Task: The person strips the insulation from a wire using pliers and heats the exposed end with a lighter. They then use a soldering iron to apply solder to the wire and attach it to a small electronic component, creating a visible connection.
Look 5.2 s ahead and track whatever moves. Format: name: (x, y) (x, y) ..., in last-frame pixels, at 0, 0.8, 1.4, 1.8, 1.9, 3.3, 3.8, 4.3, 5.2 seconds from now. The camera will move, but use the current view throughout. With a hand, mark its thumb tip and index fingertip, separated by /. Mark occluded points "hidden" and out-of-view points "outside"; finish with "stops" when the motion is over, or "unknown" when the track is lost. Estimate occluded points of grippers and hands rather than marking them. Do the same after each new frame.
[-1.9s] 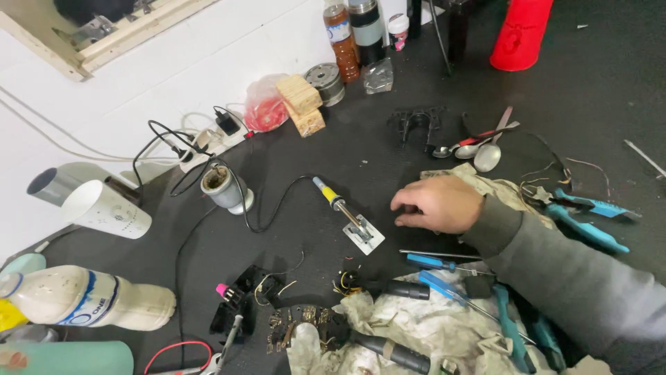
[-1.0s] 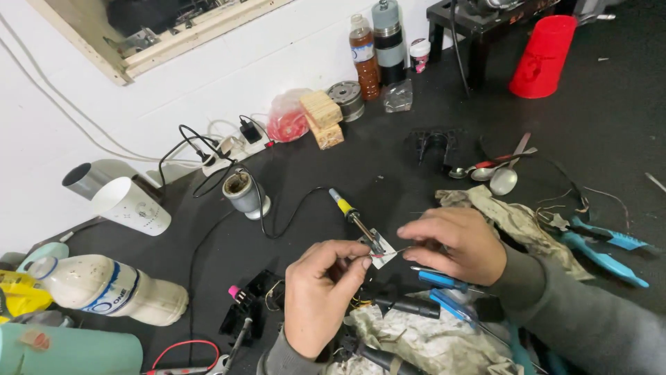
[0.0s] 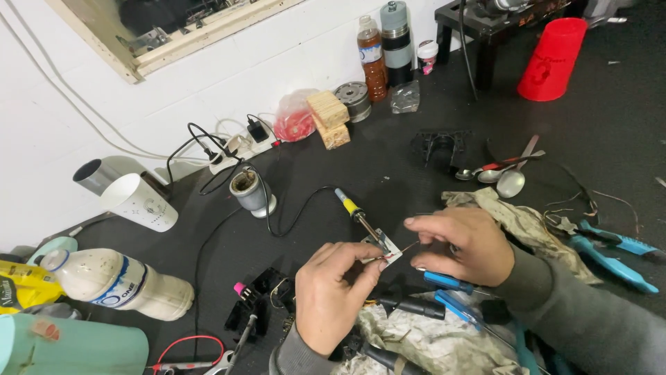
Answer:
thin reddish wire: (393, 253) (396, 254) (401, 260) (399, 261) (397, 259) (395, 263) (399, 266) (395, 263) (392, 259)
left hand: (380, 263)/(374, 254) (386, 271)/(375, 236) (383, 265)/(382, 256) (381, 264)/(379, 257) (384, 269)/(377, 241) (389, 278)/(382, 250) (386, 276)/(382, 268) (387, 281)/(380, 253) (377, 276)/(368, 251)
right hand: (417, 264)/(410, 225) (419, 262)/(420, 247) (417, 269)/(418, 251) (419, 272)/(413, 259) (419, 268)/(415, 255) (418, 269)/(411, 254) (419, 272)/(410, 255) (418, 270)/(410, 253) (415, 267)/(415, 253)

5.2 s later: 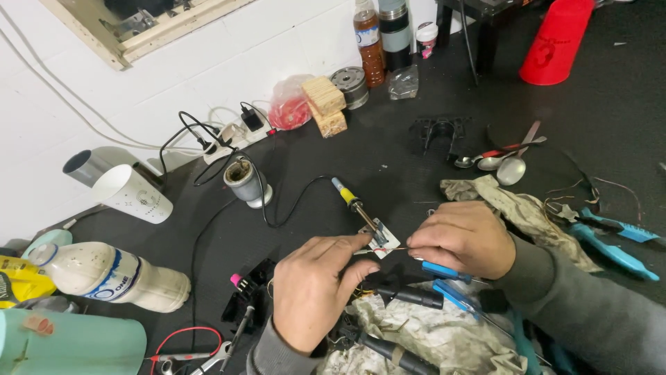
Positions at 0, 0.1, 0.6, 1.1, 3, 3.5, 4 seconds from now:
thin reddish wire: (391, 249) (391, 251) (391, 252) (404, 271) hidden hidden outside
left hand: (375, 266)/(366, 241) (374, 263)/(368, 249) (373, 264)/(368, 255) (389, 295)/(381, 275) unknown
right hand: (415, 256)/(415, 242) (414, 257)/(414, 242) (414, 258)/(413, 244) (431, 271)/(428, 258) unknown

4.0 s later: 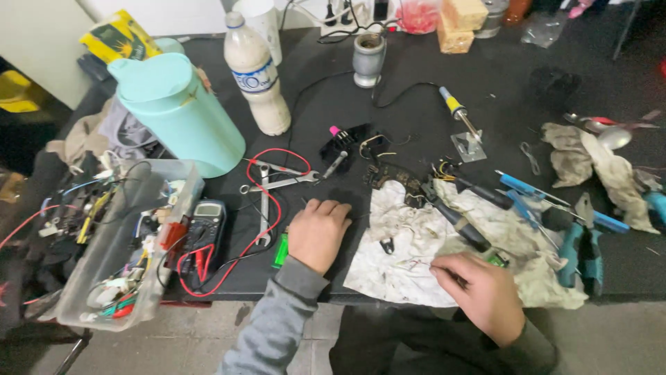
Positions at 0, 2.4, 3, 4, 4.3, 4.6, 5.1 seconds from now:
thin reddish wire: (418, 261) (440, 262) stops
blue-handled cutting pliers: (656, 200) hidden outside (470, 328) (463, 339) (455, 349) outside
long black heat-shrink tube: (306, 201) hidden hidden (440, 295) (428, 320) (420, 336) (360, 249)
left hand: (348, 224)/(347, 211) (418, 275)/(416, 266) (413, 273)/(413, 265) (434, 312)/(427, 306) (427, 328)/(427, 317) (420, 341)/(417, 339) (361, 257)/(358, 251)

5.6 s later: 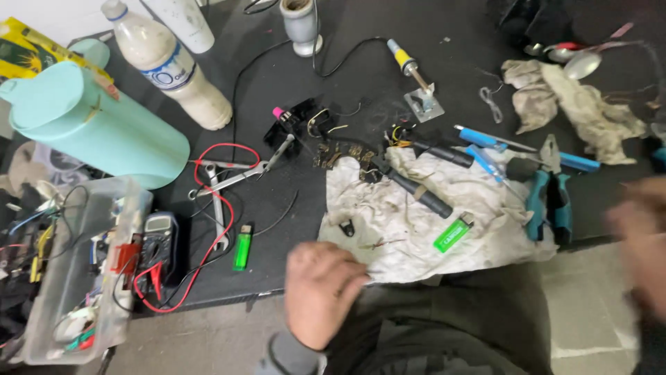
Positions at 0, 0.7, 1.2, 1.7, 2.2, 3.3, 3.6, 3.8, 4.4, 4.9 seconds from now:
thin reddish wire: (385, 243) (383, 244) (405, 252) (405, 268) (401, 270) (413, 276) (413, 277) hidden hidden hidden
short black heat-shrink sleeve: hidden (446, 262) (447, 259) (446, 264) (442, 265) (431, 272) (425, 276) (424, 279) (420, 283) (419, 284)
left hand: (368, 278)/(360, 269) (370, 254)/(367, 241) (387, 259)/(384, 254) (388, 276)/(385, 269) (386, 279)/(383, 272) (403, 286)/(402, 274) (408, 288)/(408, 276) (410, 286)/(410, 274) (403, 292)/(397, 283) (404, 291)/(397, 285)
right hand: (556, 252)/(567, 217) (449, 273)/(452, 259) (451, 267)/(454, 255) (454, 270)/(451, 260) (454, 270)/(448, 261) (442, 279)/(440, 267) (438, 280)/(437, 269) (436, 280)/(437, 271) (437, 285)/(439, 276) (433, 288)/(437, 281)

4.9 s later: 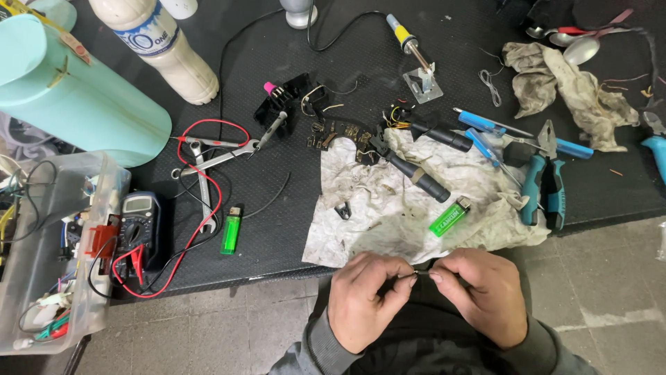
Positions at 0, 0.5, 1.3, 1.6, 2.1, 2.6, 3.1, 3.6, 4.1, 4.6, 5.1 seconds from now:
thin reddish wire: hidden (424, 271) (439, 281) (441, 280) (435, 279) (434, 277) (425, 279) (392, 235) (384, 159) (391, 145) (404, 144)
green lighter with white lettering: (448, 217) (448, 217) (448, 217) (448, 217) (448, 217) (448, 217) (448, 217) (450, 231) (536, 198) (468, 250) (455, 229)
short black heat-shrink sleeve: (423, 272) (426, 271) (436, 281) (436, 280) (428, 279) (434, 276) (422, 279) (389, 235) (384, 159) (390, 145) (402, 146)
left hand: (408, 280)/(402, 273) (401, 277)/(394, 270) (435, 290)/(423, 279) (431, 290)/(420, 278) (425, 288)/(415, 276) (425, 286)/(413, 276) (406, 285)/(400, 272) (366, 246)/(365, 234) (369, 172)/(364, 166) (374, 153)/(368, 151) (387, 158)/(384, 154)
right hand: (434, 276)/(439, 269) (457, 281)/(457, 274) (452, 283)/(455, 280) (456, 283)/(459, 281) (453, 294)/(455, 276) (450, 286)/(456, 278) (453, 284)/(458, 276) (463, 239)/(454, 224) (559, 211)/(551, 193) (505, 257)/(476, 241) (472, 241)/(440, 219)

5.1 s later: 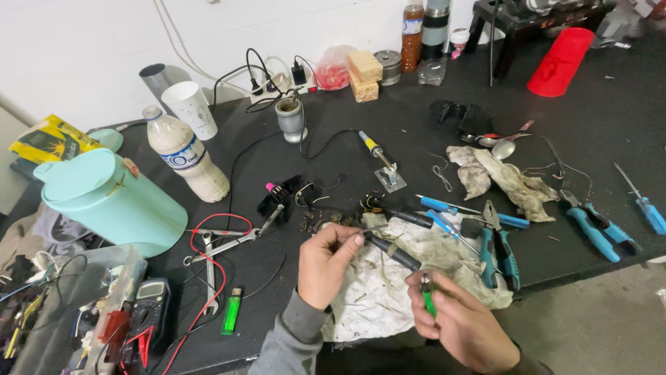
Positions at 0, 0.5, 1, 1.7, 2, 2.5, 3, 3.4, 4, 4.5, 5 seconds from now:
thin reddish wire: (373, 229) (393, 243) (415, 256) (426, 258) (425, 257) (422, 257) (422, 262) stops
green lighter with white lettering: (428, 298) (432, 284) (423, 275) (421, 275) (425, 275) (428, 274) (435, 274) (432, 273) (436, 273) stops
short black heat-shrink sleeve: (371, 230) (391, 244) (412, 257) (424, 259) (423, 258) (419, 259) stops
left hand: (361, 239)/(359, 237) (382, 254)/(380, 257) (403, 265)/(399, 264) (407, 268)/(404, 266) (407, 268)/(404, 266) (405, 266)/(403, 270) (403, 267)/(402, 271) (403, 269)/(403, 273) stops
right hand: (434, 300)/(410, 286) (435, 264)/(425, 274) (418, 275)/(416, 255) (413, 281)/(414, 256) (413, 281)/(416, 260) (415, 280)/(418, 256) (421, 279)/(425, 256) (421, 279)/(425, 256) (424, 279)/(428, 257) stops

